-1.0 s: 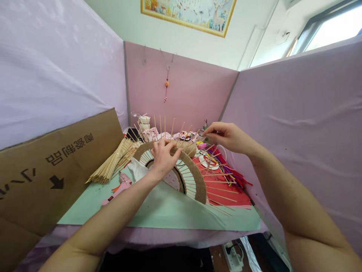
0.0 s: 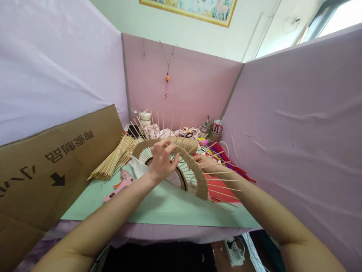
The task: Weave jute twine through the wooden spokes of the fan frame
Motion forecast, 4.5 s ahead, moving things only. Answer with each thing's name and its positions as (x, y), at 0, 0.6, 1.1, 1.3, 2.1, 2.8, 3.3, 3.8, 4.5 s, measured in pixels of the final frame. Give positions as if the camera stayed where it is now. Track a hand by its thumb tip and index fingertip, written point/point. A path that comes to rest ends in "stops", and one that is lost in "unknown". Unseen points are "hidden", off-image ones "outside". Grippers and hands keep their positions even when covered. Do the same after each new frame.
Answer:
semicircular fan frame with wooden spokes: (173, 161) (175, 161) (175, 156) (175, 156) (176, 155) stops
strand of jute twine: (195, 157) (196, 157) (194, 154) (195, 155) (212, 140) (199, 165) hidden hidden (217, 159)
left hand: (178, 154)/(177, 144) (188, 155)/(190, 152) (186, 152)/(185, 152) (184, 151)/(185, 150) (185, 143)/(185, 147) (185, 144)/(185, 146) (182, 148)/(187, 143) (189, 153)/(193, 152) (195, 152)/(193, 153)
right hand: (189, 165)/(191, 169) (191, 167)/(192, 169) (194, 156)/(197, 159) (196, 156)/(198, 159) (218, 137)/(220, 142) (196, 169)/(199, 171) unknown

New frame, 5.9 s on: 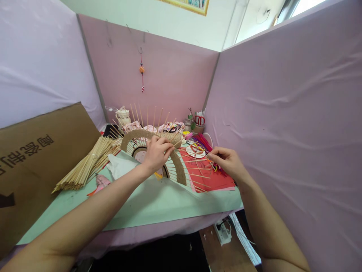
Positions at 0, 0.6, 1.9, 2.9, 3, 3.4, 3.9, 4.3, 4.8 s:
strand of jute twine: (203, 154) (186, 166) (187, 167) (209, 163) (210, 163) (204, 169) (189, 172) (187, 170) (187, 170)
left hand: (174, 147)/(173, 149) (176, 152)/(172, 149) (179, 156)/(174, 153) (179, 155)/(174, 153) (179, 155)/(174, 153) (180, 156)/(174, 153) (180, 158)/(176, 153) stops
right hand: (208, 154)/(211, 160) (182, 168)/(188, 172) (184, 168)/(191, 171) (214, 163)/(214, 167) (214, 166)/(214, 169) (205, 170)/(207, 174) (186, 177)/(192, 181) (189, 175)/(185, 173) (187, 174)/(186, 174)

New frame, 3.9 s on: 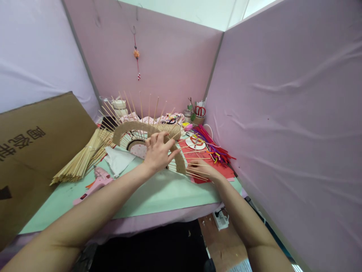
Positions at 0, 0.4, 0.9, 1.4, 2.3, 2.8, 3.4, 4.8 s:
strand of jute twine: (188, 164) (186, 162) (185, 161) (185, 161) (184, 160) (183, 159) (183, 167) (187, 180)
left hand: (178, 150)/(174, 144) (178, 151)/(173, 144) (178, 151)/(173, 144) (175, 152)/(174, 141) (171, 160)/(169, 154) (172, 170)/(172, 168) (176, 163)/(175, 157) (174, 162)/(175, 157)
right hand: (184, 169)/(191, 173) (188, 167)/(184, 165) (185, 166)/(185, 166) (183, 165)/(184, 165) (183, 163)/(184, 162) (182, 162)/(183, 162) (182, 168)/(179, 164) (189, 184)/(189, 190)

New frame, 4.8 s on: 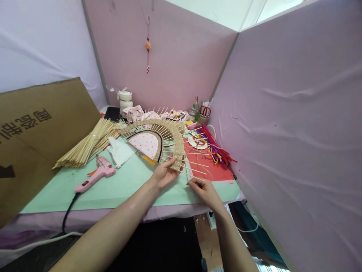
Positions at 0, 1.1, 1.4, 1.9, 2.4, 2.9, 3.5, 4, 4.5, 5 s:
strand of jute twine: (187, 177) (203, 176) (193, 186) (180, 166) (179, 170) (174, 178) (178, 178) (181, 177) (178, 177) (171, 174)
left hand: (176, 158)/(178, 153) (177, 157)/(176, 154) (178, 157)/(176, 153) (176, 150)/(175, 148) (175, 156)/(176, 151) stops
right hand: (190, 181)/(189, 187) (208, 178)/(208, 185) (197, 192)/(195, 197) (179, 167)/(179, 173) (179, 172)/(176, 168) (173, 181)/(178, 175) (180, 176)/(180, 175) (186, 171)/(181, 182) (180, 174)/(178, 176) (172, 176)/(170, 180)

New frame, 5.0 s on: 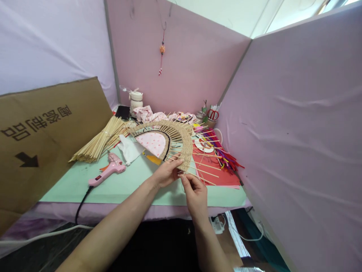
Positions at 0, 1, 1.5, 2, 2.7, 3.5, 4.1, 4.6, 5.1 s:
strand of jute twine: (182, 175) (192, 172) (194, 173) (208, 180) (206, 170) (191, 162) (193, 163) (195, 164) (199, 168)
left hand: (185, 160)/(186, 154) (187, 167)/(185, 160) (190, 172)/(187, 168) unknown
right hand: (183, 176)/(180, 180) (193, 170)/(192, 172) (197, 173)/(196, 174) (217, 184)/(214, 182) (212, 169)/(212, 172) (188, 158)/(188, 162) (193, 160)/(194, 166) (196, 162)/(197, 167) (203, 168)/(204, 171)

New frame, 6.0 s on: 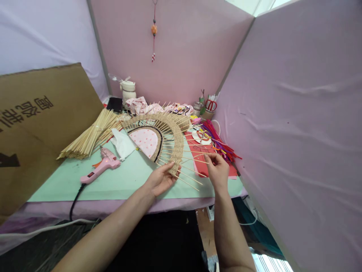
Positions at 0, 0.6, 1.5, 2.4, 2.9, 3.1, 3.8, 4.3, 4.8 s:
strand of jute twine: (201, 155) (187, 147) (193, 150) (203, 144) (184, 142) (185, 143) (187, 143) (186, 145) (186, 147)
left hand: (174, 164)/(176, 163) (175, 164)/(180, 160) (172, 158)/(179, 156) (169, 159)/(177, 158) (172, 161)/(180, 160) (174, 162)/(181, 162) (173, 163)/(180, 161) (173, 164)/(181, 163) (174, 189)/(175, 205)
right hand: (206, 154)/(205, 157) (183, 144)/(183, 145) (195, 150)/(195, 152) (205, 143)/(205, 146) (178, 140)/(179, 141) (180, 142)/(181, 143) (189, 148)/(185, 141) (185, 144)/(185, 142) (186, 144)/(184, 144)

